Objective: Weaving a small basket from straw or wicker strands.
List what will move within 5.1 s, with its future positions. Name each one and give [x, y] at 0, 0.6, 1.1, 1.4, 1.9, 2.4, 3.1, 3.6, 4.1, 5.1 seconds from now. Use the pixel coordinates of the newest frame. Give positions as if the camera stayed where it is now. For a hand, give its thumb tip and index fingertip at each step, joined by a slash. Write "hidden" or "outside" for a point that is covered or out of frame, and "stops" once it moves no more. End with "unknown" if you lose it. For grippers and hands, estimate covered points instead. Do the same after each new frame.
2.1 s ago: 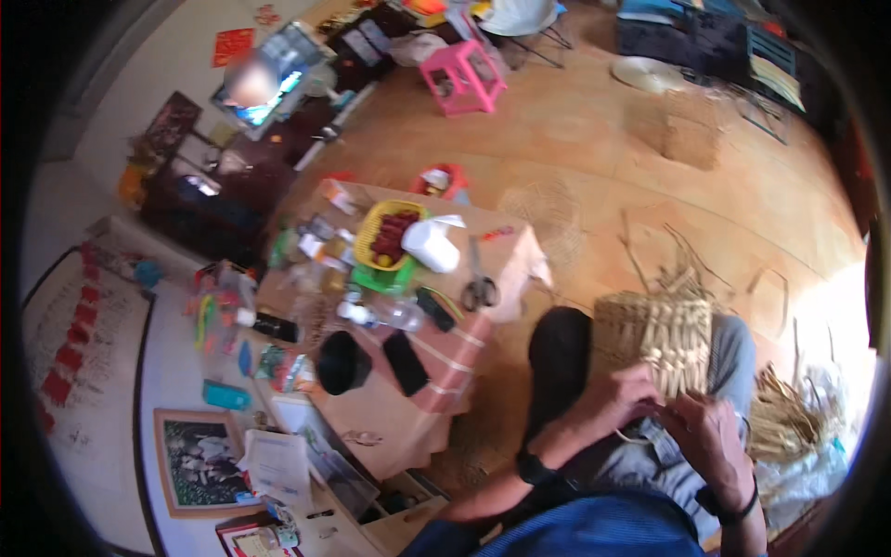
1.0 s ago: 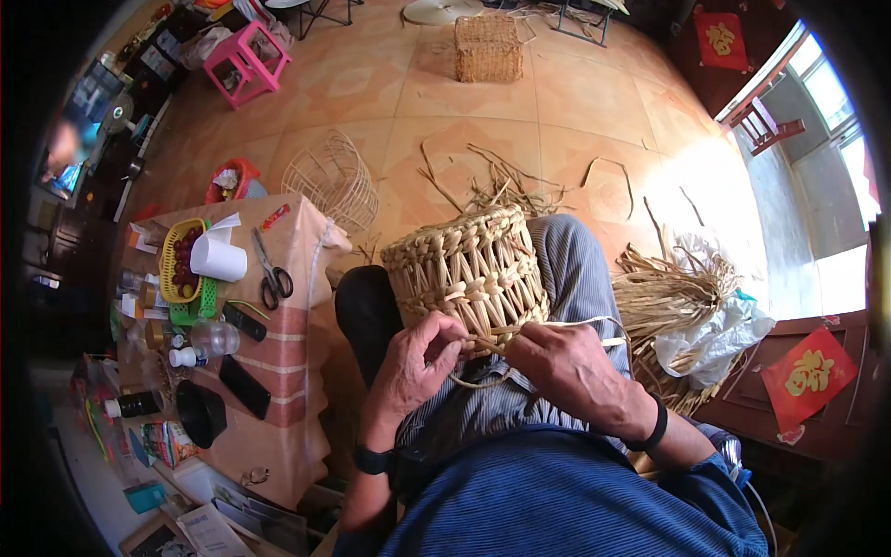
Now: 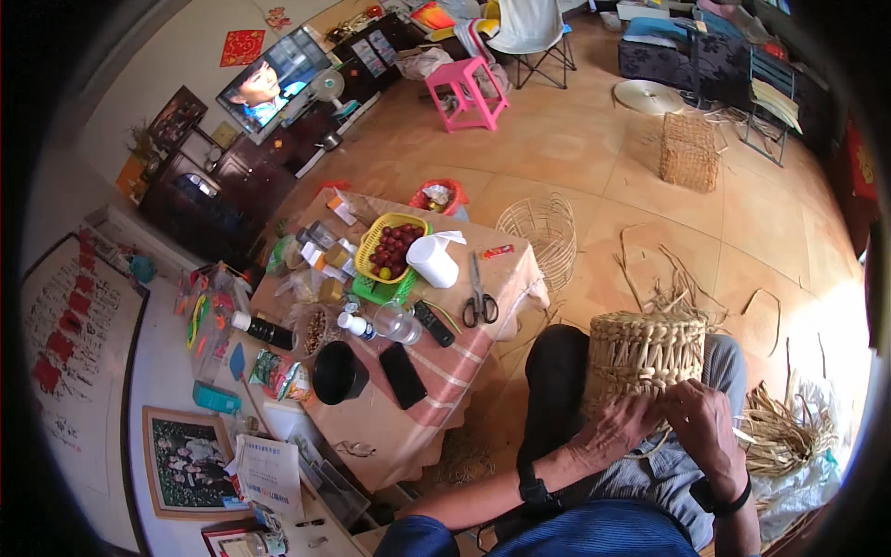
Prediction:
small woven straw basket: [645, 359] [642, 367] [643, 367] [643, 366] [646, 367] [645, 369] [640, 364] [640, 367] [636, 370] [627, 371]
flat straw strand: [665, 404] [668, 400] [661, 398] [663, 398] [667, 399] [669, 410] [640, 409] [643, 402] [648, 403] [706, 417]
left hand: [639, 424]/[656, 402] [626, 433]/[640, 441] [641, 427]/[652, 411] [641, 425]/[648, 405] stops
right hand: [667, 407]/[675, 405] [665, 411]/[671, 409] [664, 410]/[668, 407] [668, 414]/[671, 415] [668, 411]/[669, 414] [677, 409]/[680, 408] [674, 409]/[676, 403] [673, 417]/[677, 406] [669, 419]/[672, 409] [736, 418]/[733, 419]

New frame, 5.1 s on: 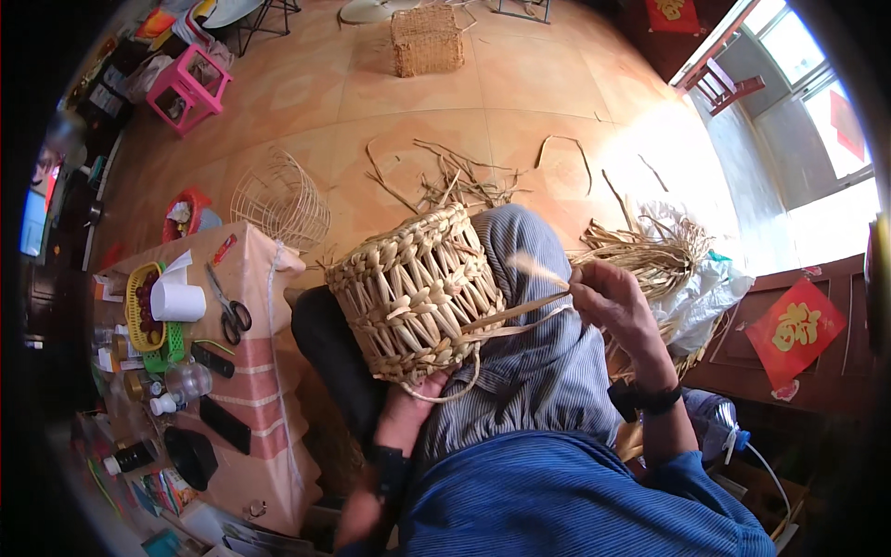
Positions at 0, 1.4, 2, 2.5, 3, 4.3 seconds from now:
flat straw strand: [526, 308] [479, 391] [458, 383] [522, 355] [518, 369] [490, 367]
left hand: [398, 349]/[414, 324] [388, 386]/[390, 349] [388, 398]/[396, 397] [464, 382]/[462, 358] [450, 376]/[441, 370] [460, 357]/[451, 325]
right hand: [567, 293]/[564, 295] [507, 384]/[515, 375] [490, 424]/[466, 410] [612, 351]/[593, 363] [592, 367]/[590, 360] [473, 367]/[452, 352]

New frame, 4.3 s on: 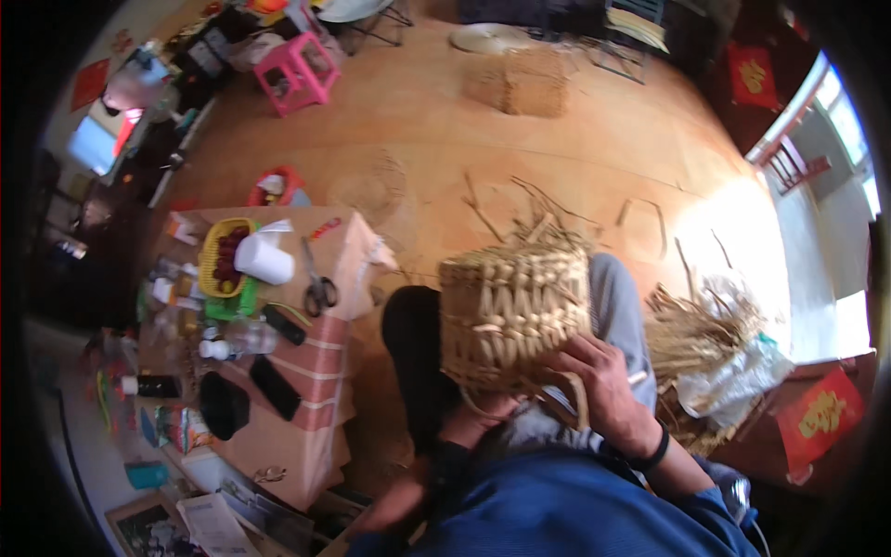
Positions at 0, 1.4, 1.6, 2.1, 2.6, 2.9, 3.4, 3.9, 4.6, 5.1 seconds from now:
flat straw strand: [571, 387] [593, 360] [596, 368] [589, 357] [560, 336] [560, 336] [577, 334] [569, 387] [583, 360] [549, 349]
left hand: [533, 380]/[532, 350] [468, 354]/[519, 351] [466, 347]/[514, 339] [459, 353]/[504, 337] [466, 359]/[507, 334] [466, 353]/[513, 335] [472, 354]/[510, 336] [520, 386]/[519, 346] [543, 372]/[539, 332] [520, 357]/[510, 321]
right hand: [555, 385]/[543, 367] [652, 365]/[650, 364] [668, 368]/[670, 367] [587, 401]/[599, 380] [587, 324]/[590, 316] [591, 326]/[592, 318] [616, 323]/[621, 314] [578, 415]/[578, 390] [578, 374]/[597, 370] [553, 357]/[563, 348]

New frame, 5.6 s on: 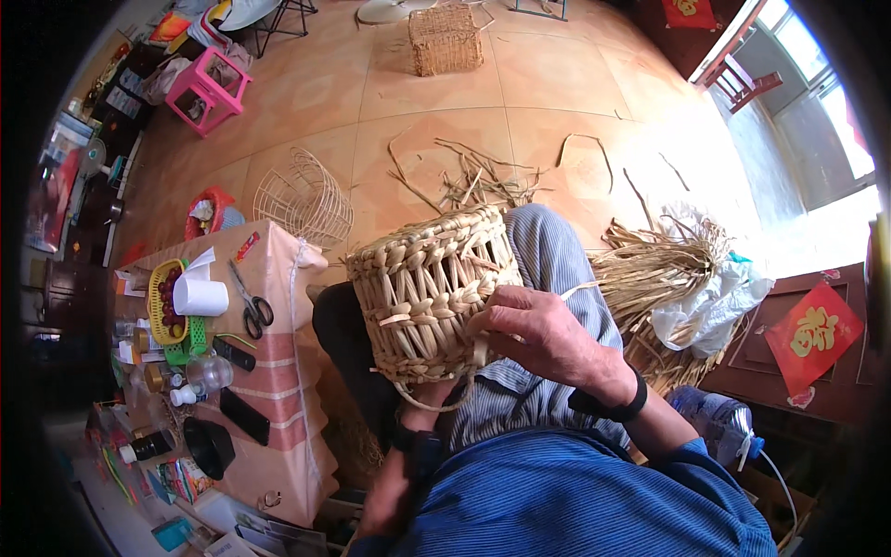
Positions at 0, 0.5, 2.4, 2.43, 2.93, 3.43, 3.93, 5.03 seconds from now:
small woven straw basket: [434, 294] [434, 293] [443, 264] [442, 261] [435, 263] stops
flat straw strand: [479, 343] hidden [539, 317] [540, 314] [524, 312] [535, 310] [522, 308] [487, 354]
green plastic weaving needle: [237, 337] [237, 337] [237, 337] [237, 337] [237, 337] [218, 336] [230, 315] [459, 399]
left hand: [476, 352]/[454, 310] [466, 358]/[450, 326] [414, 382]/[447, 367] [407, 386]/[436, 376] [249, 336]/[249, 339] [239, 333]/[240, 337] [243, 323]/[237, 325] [451, 427]/[457, 424]
right hand: [490, 344]/[479, 331] [511, 383]/[505, 361] [572, 323]/[566, 325] [580, 321]/[571, 324] [567, 336]/[557, 337] [567, 332]/[561, 327] [571, 309]/[562, 305] [503, 430]/[492, 415]

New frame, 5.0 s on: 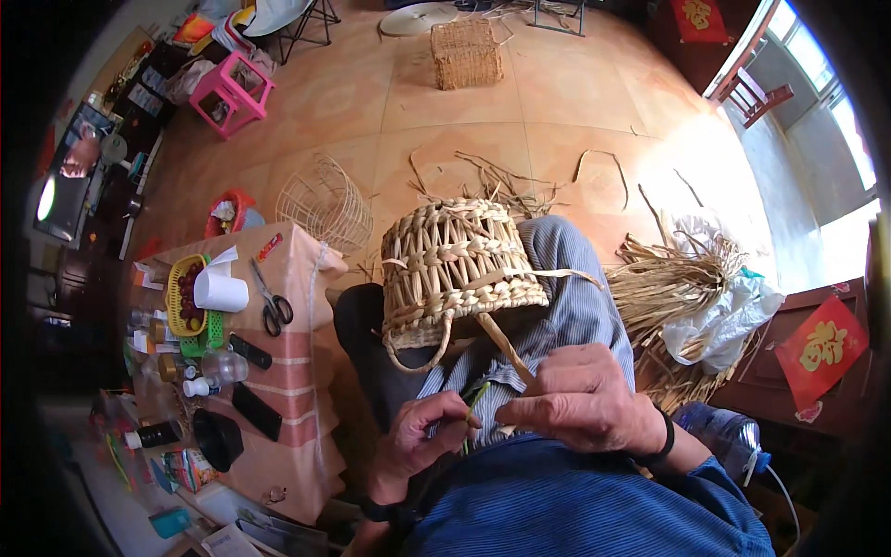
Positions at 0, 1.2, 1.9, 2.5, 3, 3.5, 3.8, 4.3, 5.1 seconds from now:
flat straw strand: [507, 350] [481, 320] [487, 318] [491, 318] stops
green plastic weaving needle: [476, 397] [452, 400] [458, 384] [462, 385] [463, 379] [465, 379] [468, 379] [478, 371] [479, 374]
left hand: [466, 425]/[472, 423] [433, 415]/[461, 409] [441, 413]/[462, 422] [450, 398]/[463, 428] [448, 395]/[459, 427] [448, 398]/[456, 425] [451, 393]/[460, 425] [456, 382]/[471, 415] [465, 390]/[477, 420]
right hand: [518, 423]/[509, 407] [459, 365]/[469, 369] [475, 363]/[481, 375] [474, 370]/[470, 381] [477, 364]/[476, 373] [477, 367]/[482, 376] [481, 363]/[482, 371] [492, 356]/[490, 364] [488, 360]/[489, 370]

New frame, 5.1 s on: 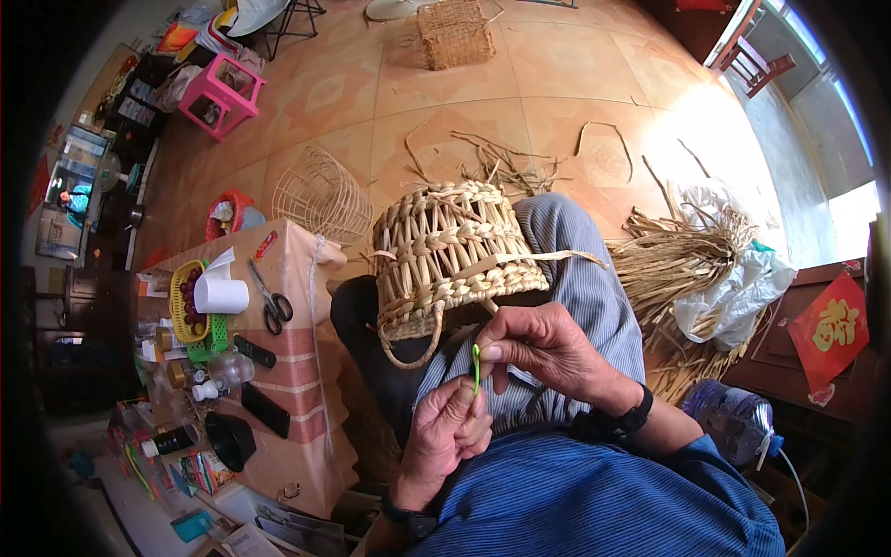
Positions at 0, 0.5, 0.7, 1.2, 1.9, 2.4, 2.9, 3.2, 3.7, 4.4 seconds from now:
green plastic weaving needle: [476, 368] [476, 367] [477, 371] [482, 363] [482, 360] [503, 365] [502, 370] [510, 375] [478, 399] [483, 388]
left hand: [462, 384]/[477, 414] [463, 385]/[476, 414] [465, 387]/[476, 416] [469, 380]/[489, 404] [466, 375]/[480, 400] [495, 375]/[512, 387] [491, 344]/[488, 351] [493, 347]/[492, 348] [472, 354]/[471, 353] [474, 360]/[469, 349]
right hand: [483, 355]/[486, 364] [482, 358]/[484, 368] [483, 360]/[488, 368] [487, 360]/[480, 367] [493, 345]/[488, 346] [506, 355]/[507, 355] [491, 359]/[496, 357] [502, 357]/[503, 357] [487, 362]/[485, 355] [487, 369]/[485, 363]

